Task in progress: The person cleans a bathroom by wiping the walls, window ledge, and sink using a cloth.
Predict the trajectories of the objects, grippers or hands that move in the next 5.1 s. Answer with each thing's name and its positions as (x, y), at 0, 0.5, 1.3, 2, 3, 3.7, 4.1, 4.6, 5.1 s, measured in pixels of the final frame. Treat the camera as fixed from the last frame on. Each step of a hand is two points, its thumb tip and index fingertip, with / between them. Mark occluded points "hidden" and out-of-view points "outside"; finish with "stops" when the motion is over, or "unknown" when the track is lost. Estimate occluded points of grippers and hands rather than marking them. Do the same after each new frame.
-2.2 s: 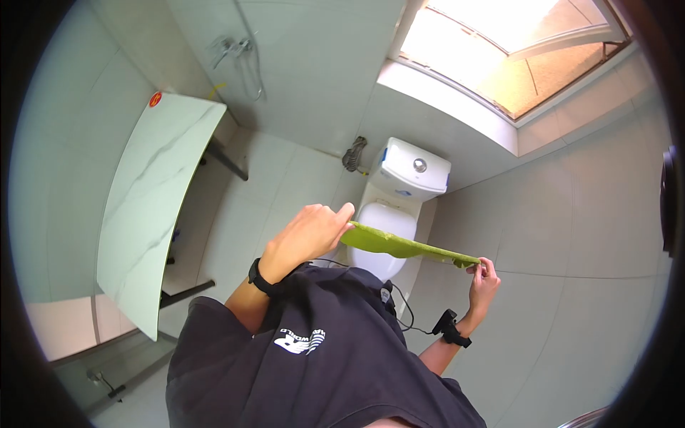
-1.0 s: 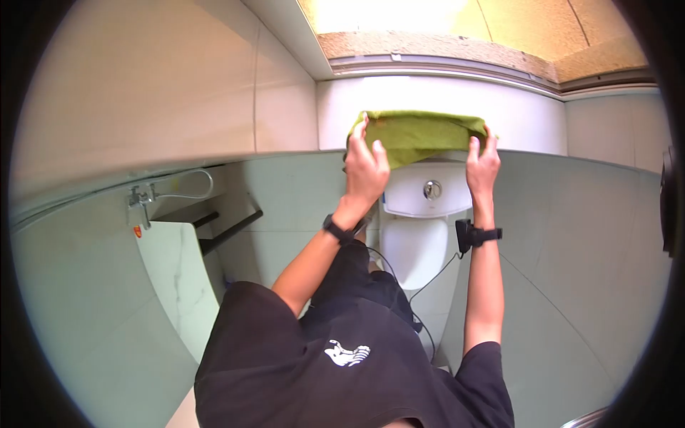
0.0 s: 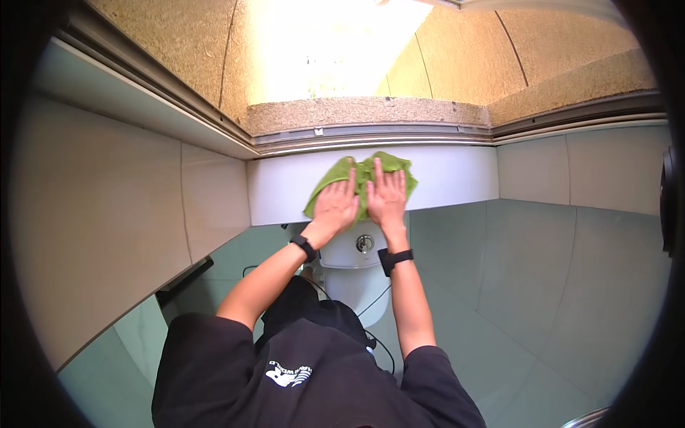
green cloth: (362, 180) (441, 175) (465, 167) (464, 165) (445, 180) (289, 196) (385, 193) (420, 197) (317, 232)
left hand: (357, 200)/(349, 171) (434, 190)/(433, 163) (460, 175)/(462, 153) (459, 176)/(460, 154) (439, 187)/(438, 161) (283, 207)/(263, 188) (374, 205)/(363, 178) (412, 210)/(410, 184) (286, 279)/(270, 263)
right hand: (368, 183)/(379, 159) (451, 172)/(467, 156) (476, 160)/(488, 148) (477, 161)/(486, 149) (456, 181)/(468, 166) (298, 213)/(288, 191) (399, 194)/(406, 170) (432, 192)/(444, 173) (328, 210)/(322, 184)

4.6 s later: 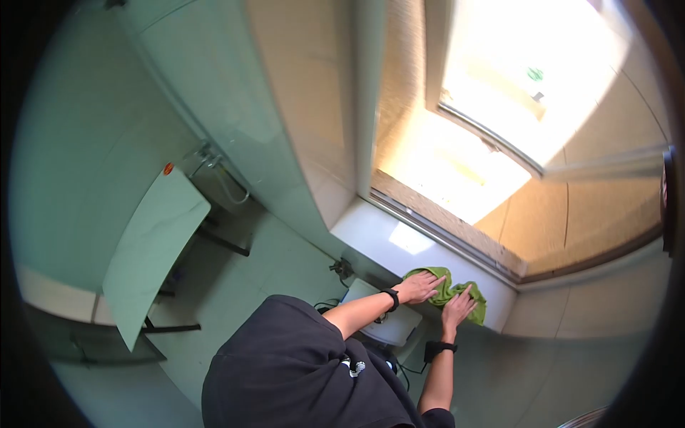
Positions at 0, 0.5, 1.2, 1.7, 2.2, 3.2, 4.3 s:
green cloth: (445, 291) (370, 259) (282, 68) outside (300, 130) (340, 232) (480, 346)
left hand: (435, 294)/(444, 275) (330, 268)/(332, 249) (183, 125)/(144, 93) outside (313, 144)/(256, 107) (317, 261)/(321, 241) (461, 274)/(448, 275)
right hand: (455, 296)/(472, 285) (383, 258)/(392, 237) (393, 18)/outside outside (323, 106)/(339, 72) (343, 238)/(345, 227) (507, 382)/(512, 384)

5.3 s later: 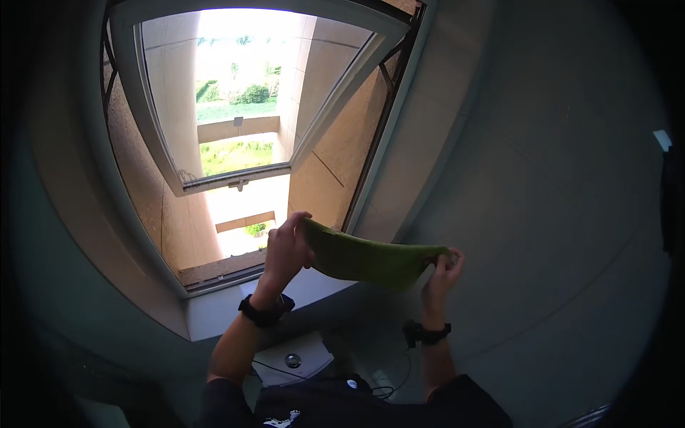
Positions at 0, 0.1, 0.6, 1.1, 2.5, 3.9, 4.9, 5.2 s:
green cloth: (371, 261) (378, 254) (424, 159) (442, 110) (389, 228) (320, 274) (231, 309) (280, 292)
left hand: (303, 220)/(311, 217) (313, 214)/(324, 212) (369, 125)/(365, 110) (434, 106)/(418, 72) (375, 233)/(362, 216) (302, 275)/(290, 272) (223, 323)/(210, 310) (272, 304)/(262, 289)
right hand: (443, 252)/(447, 249) (455, 248)/(459, 245) (484, 160)/(492, 149) (449, 109)/(476, 101) (383, 231)/(409, 226) (333, 269)/(336, 254) (237, 323)/(224, 309) (288, 292)/(281, 275)

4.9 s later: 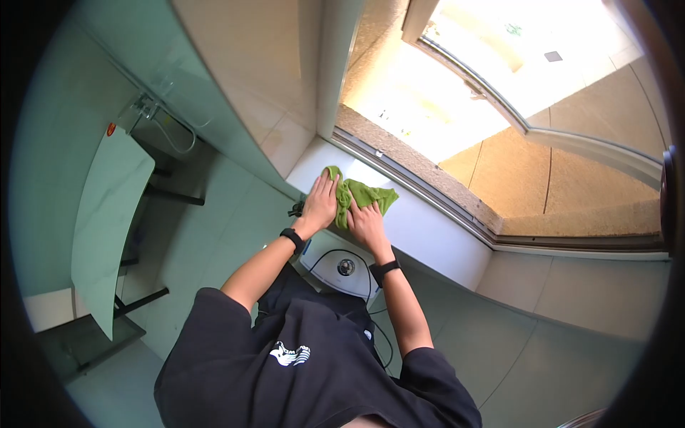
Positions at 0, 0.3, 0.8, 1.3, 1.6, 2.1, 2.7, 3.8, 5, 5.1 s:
green cloth: (355, 195) (411, 228) (455, 264) (350, 196) (322, 169) (361, 196) (463, 260) (364, 182) (388, 223) (358, 208)
left hand: (335, 197)/(336, 175) (393, 228)/(402, 207) (442, 264)/(448, 243) (334, 189)/(326, 166) (305, 192)/(301, 175) (344, 216)/(347, 195) (450, 267)/(458, 249) (349, 187)/(352, 165) (361, 231)/(374, 208) (330, 214)/(335, 188)
right hand: (347, 211)/(350, 189) (417, 235)/(430, 217) (464, 264)/(476, 256) (357, 206)/(370, 185) (316, 183)/(312, 158) (355, 210)/(357, 187) (466, 260)/(481, 251) (358, 198)/(369, 178) (378, 241)/(388, 217) (355, 227)/(363, 203)

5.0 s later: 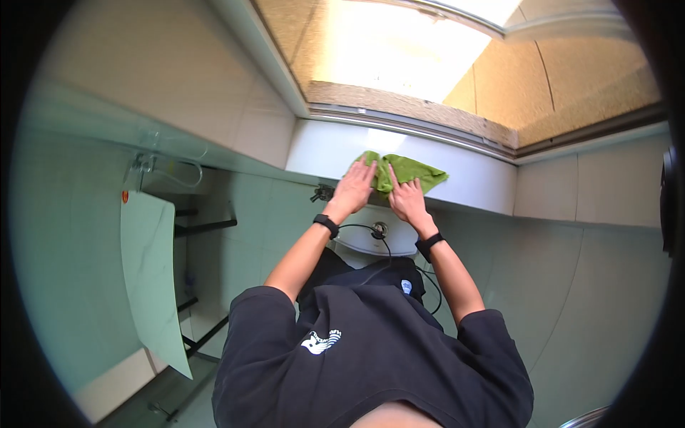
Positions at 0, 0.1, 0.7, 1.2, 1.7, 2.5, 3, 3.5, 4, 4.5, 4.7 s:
green cloth: (393, 171) (358, 168) (342, 174) (346, 173) (344, 225) (231, 308) (191, 249) (119, 238) hidden hidden (84, 77)
left hand: (370, 189)/(373, 162) (335, 184)/(329, 158) (305, 174)/(306, 156) (303, 184)/(305, 161) (309, 189)/(315, 181) (193, 250)/(194, 245) (147, 223)/(152, 221) (80, 214)/(74, 205) unknown
right hand: (391, 193)/(391, 166) (362, 187)/(360, 161) (362, 192)/(361, 163) (371, 190)/(382, 169) (369, 256)/(377, 247) (282, 354)/(290, 351) (262, 267)/(261, 256) (175, 255)/(159, 229) unknown

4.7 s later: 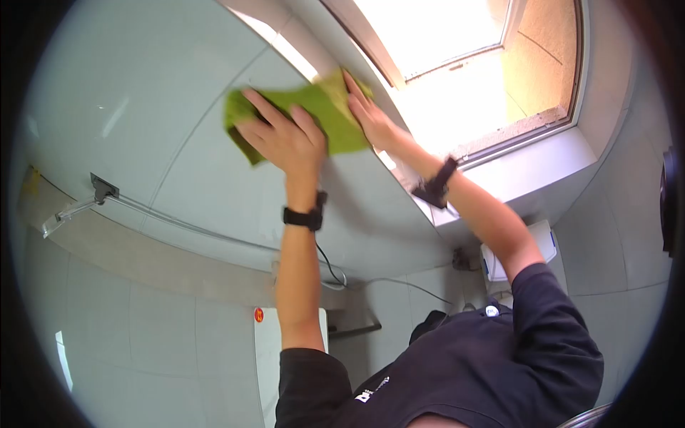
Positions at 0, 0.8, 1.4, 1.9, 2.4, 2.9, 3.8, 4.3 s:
green cloth: (308, 112) (177, 37) (305, 133) (381, 199) (412, 228) (360, 185) (322, 108) (390, 175)
left hand: (298, 105)/(247, 93) (141, 43)/(105, 58) (287, 140)/(238, 139) (374, 204)/(347, 196) (406, 237)/(408, 228) (348, 187)/(327, 168) (315, 107)/(265, 92) (402, 181)/(380, 169)
right hand: (350, 99)/(347, 73) (180, 22)/outside (320, 154)/(345, 91) (386, 208)/(400, 162) (419, 230)/(426, 200) (383, 197)/(389, 147) (349, 111)/(350, 84) (407, 176)/(410, 162)

